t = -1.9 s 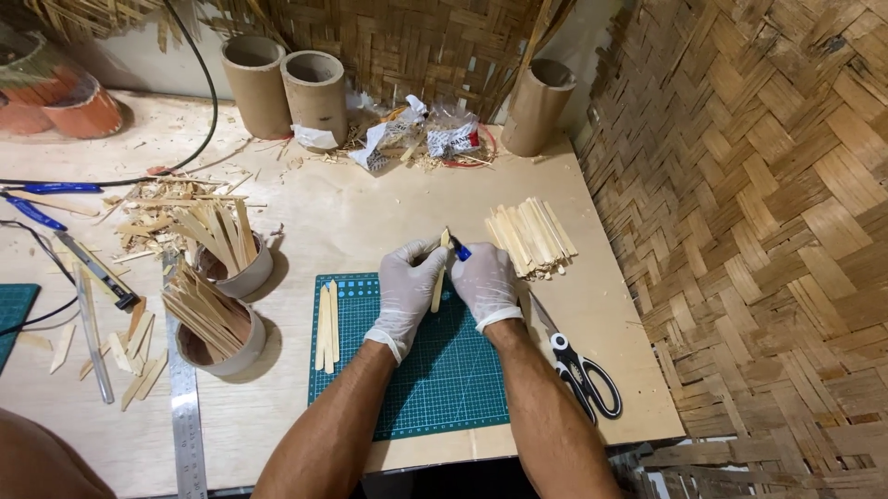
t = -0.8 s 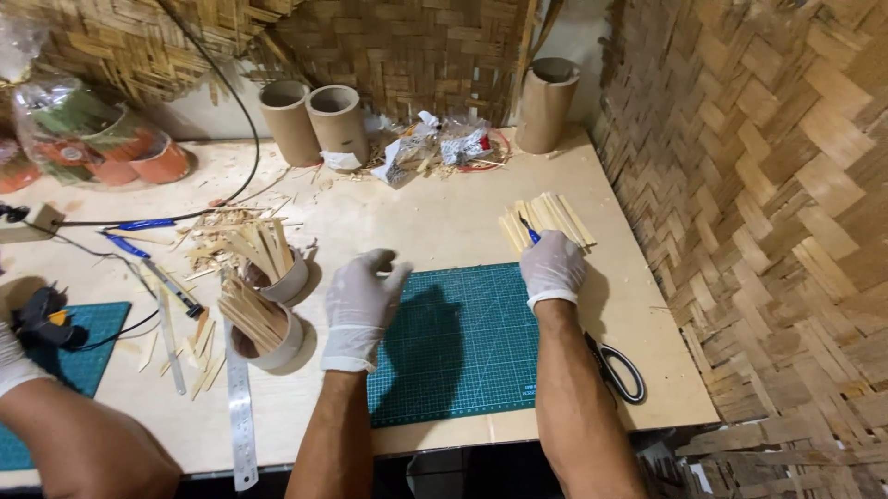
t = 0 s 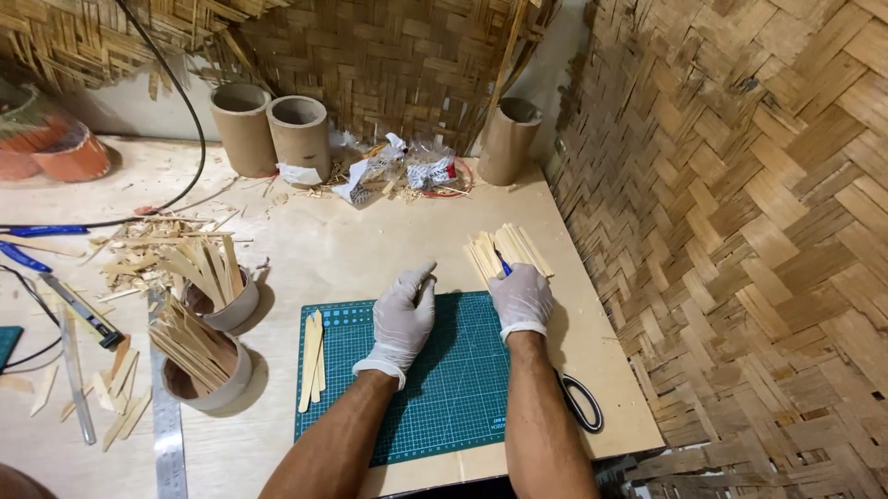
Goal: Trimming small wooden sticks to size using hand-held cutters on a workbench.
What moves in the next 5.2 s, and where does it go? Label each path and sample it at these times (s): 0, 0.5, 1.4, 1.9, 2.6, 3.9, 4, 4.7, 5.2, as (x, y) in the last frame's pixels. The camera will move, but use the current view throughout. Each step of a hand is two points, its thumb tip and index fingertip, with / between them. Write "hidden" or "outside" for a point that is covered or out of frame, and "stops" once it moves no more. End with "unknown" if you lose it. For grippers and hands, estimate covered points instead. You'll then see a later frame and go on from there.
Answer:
blue-handled cutters: (504, 265) (497, 269) (478, 261) (450, 276) stops
flat wooden stick: hidden hidden (441, 239) (413, 269) (412, 282) (420, 297) (420, 298) (424, 300) (429, 297)
short wooden stick: hidden hidden hidden hidden (383, 258) (408, 275) stops
left hand: (428, 283)/(435, 262) (427, 286)/(433, 269) (426, 266)/(418, 251) (422, 265)/(415, 263) (409, 253)/(417, 249) (440, 281)/(433, 281) (439, 281)/(431, 283) (445, 280)/(438, 282) (451, 278)/(440, 286)
right hand: (496, 282)/(498, 280) (491, 281)/(492, 283) (446, 260)/(456, 262) (414, 279)/(423, 272) (405, 292)/(413, 284) (433, 272)/(440, 280) (432, 270)/(437, 276) (437, 285)/(445, 296) (435, 281)/(446, 291)

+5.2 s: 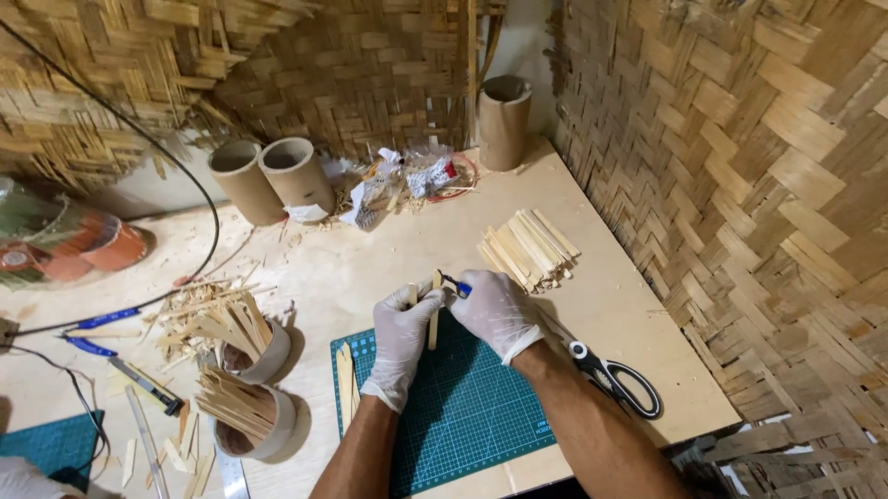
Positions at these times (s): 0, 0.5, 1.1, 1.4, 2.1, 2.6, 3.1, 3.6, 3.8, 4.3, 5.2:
short wooden stick: (412, 295) (414, 295) (397, 288) (408, 290) (412, 293) (412, 294) (407, 294) (405, 293) (401, 293) (337, 280) (419, 289)
left hand: (453, 287)/(442, 298) (453, 289)/(444, 299) (432, 279)/(436, 278) (441, 291)/(434, 287) (445, 293)/(440, 294) (449, 289)/(442, 282) (452, 288)/(435, 277) (446, 287)/(434, 282) (433, 283)/(429, 288) (335, 285)/(342, 265) (424, 296)/(418, 273)

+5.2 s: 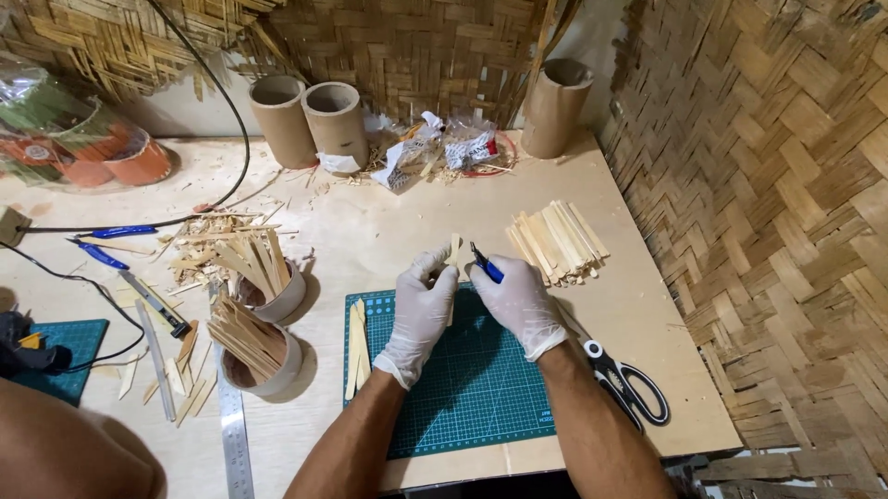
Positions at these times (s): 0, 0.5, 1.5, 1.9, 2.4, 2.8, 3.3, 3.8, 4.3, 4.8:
flat wooden stick: (452, 280) (464, 269) (464, 291) (462, 295) (448, 273) (454, 271) (457, 269) (457, 272) (457, 290) (453, 290)
left hand: (454, 268)/(451, 244) (465, 277)/(466, 252) (474, 278)/(476, 255) (469, 277)/(469, 259) (451, 260)/(454, 247) (470, 260)/(461, 242) (468, 267)/(462, 248) (471, 268)/(466, 250) stops
right hand: (465, 264)/(484, 287) (469, 265)/(487, 289) (482, 269)/(493, 290) (482, 265)/(488, 288) (473, 259)/(488, 282) (463, 263)/(482, 288) stops

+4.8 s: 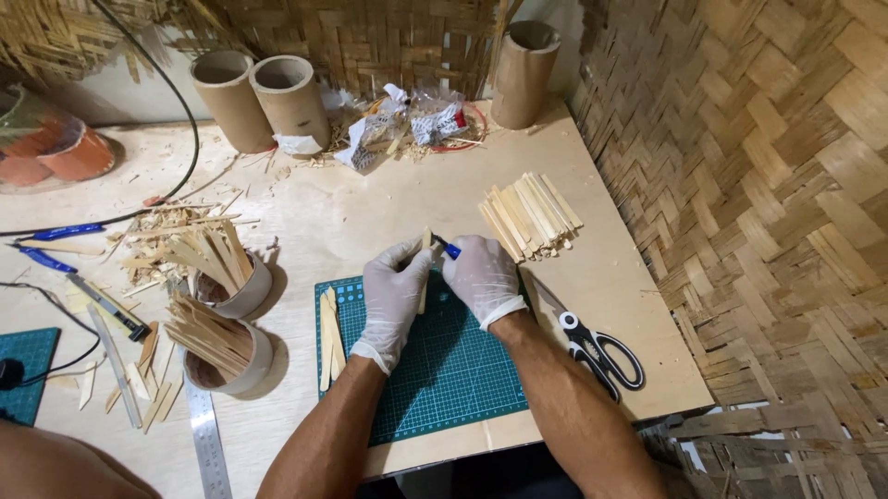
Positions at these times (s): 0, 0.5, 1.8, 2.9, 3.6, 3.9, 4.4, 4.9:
blue-handled cutters: (450, 249) (515, 218) (534, 213) (462, 242) (464, 247) (463, 247) (455, 246) (459, 240)
flat wooden stick: (425, 272) hidden (349, 300) stops
flat wooden stick: hidden hidden hidden (433, 264) (436, 251) (434, 270) (428, 270) (419, 243)
left hand: (443, 245)/(436, 235) (353, 269)/(354, 256) (441, 259)/(439, 242) (446, 247)/(436, 224) (449, 250)/(441, 225) (450, 250)/(441, 225) (442, 249)/(434, 228) (423, 241)/(421, 226)
right hand: (435, 248)/(448, 266) (516, 233)/(522, 229) (516, 220)/(525, 216) (436, 236)/(455, 252) (443, 245)/(451, 250) (448, 249)/(456, 259) (442, 246)/(453, 261) (442, 237)/(457, 251)

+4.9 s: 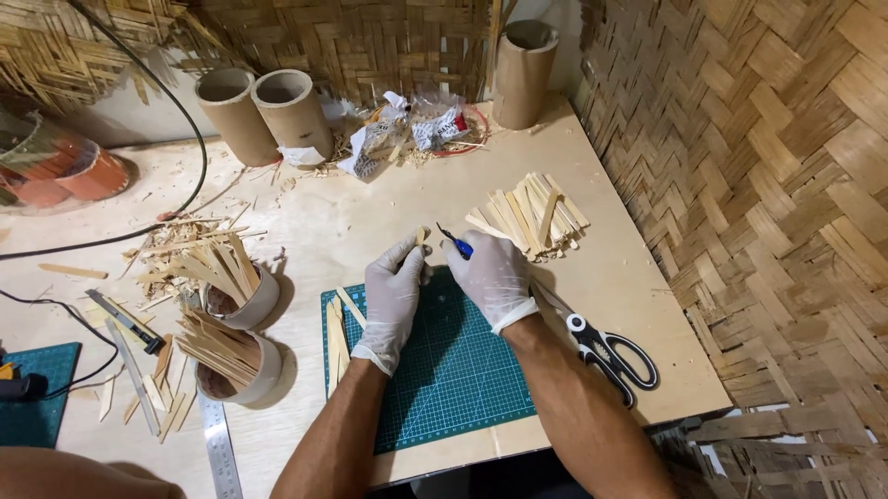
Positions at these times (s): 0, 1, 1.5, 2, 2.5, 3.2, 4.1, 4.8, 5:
blue-handled cutters: (459, 245) (454, 256) (454, 256) (455, 255) (455, 255) (452, 251) (552, 212) (473, 239) (450, 256)
flat wooden stick: (419, 249) (428, 277) (429, 279) (426, 280) (427, 281) (426, 280) hidden hidden hidden
flat wooden stick: hidden hidden hidden hidden hidden hidden hidden (429, 231) (413, 255)
left hand: (423, 247)/(421, 232) (441, 246)/(431, 236) (442, 248)/(434, 239) (440, 252)/(432, 239) (441, 251)/(435, 239) (439, 251)/(427, 246) (385, 264)/(360, 264) (419, 237)/(412, 221) (410, 235)/(407, 225)
right hand: (442, 243)/(458, 256) (435, 249)/(447, 261) (437, 253)/(450, 267) (439, 257)/(451, 263) (441, 256)/(451, 263) (439, 255)/(452, 267) (527, 224)/(545, 225) (431, 254)/(446, 259) (415, 276)/(426, 273)

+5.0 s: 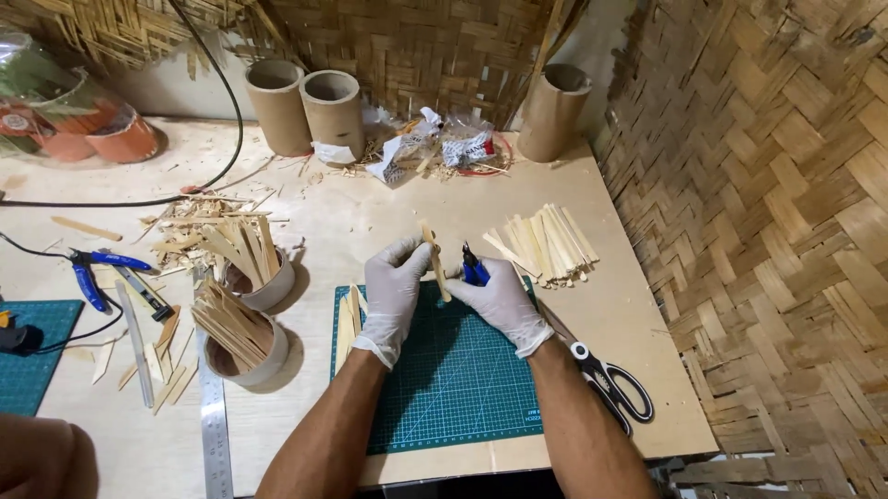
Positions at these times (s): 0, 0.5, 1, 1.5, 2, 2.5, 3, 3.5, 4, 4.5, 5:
flat wooden stick: (437, 263) (450, 283) (453, 285) (453, 284) (453, 286) (452, 287) stops
left hand: (438, 243)/(435, 234) (458, 263)/(457, 245) (460, 267)/(460, 248) (461, 266)/(460, 247) (463, 269)/(463, 251) (462, 268)/(461, 247) (459, 270)/(460, 247) (460, 270)/(461, 249) (460, 270)/(462, 250) (464, 269)/(466, 253) (455, 266)/(458, 248)
right hand: (437, 283)/(447, 282) (457, 259)/(469, 275) (467, 262)/(473, 273) (467, 264)/(471, 270) (469, 267)/(474, 271) (466, 269)/(471, 269) (469, 265)/(475, 262) (468, 268)/(472, 268) (469, 270)/(473, 272) (462, 274)/(474, 284) (460, 260)/(469, 279)

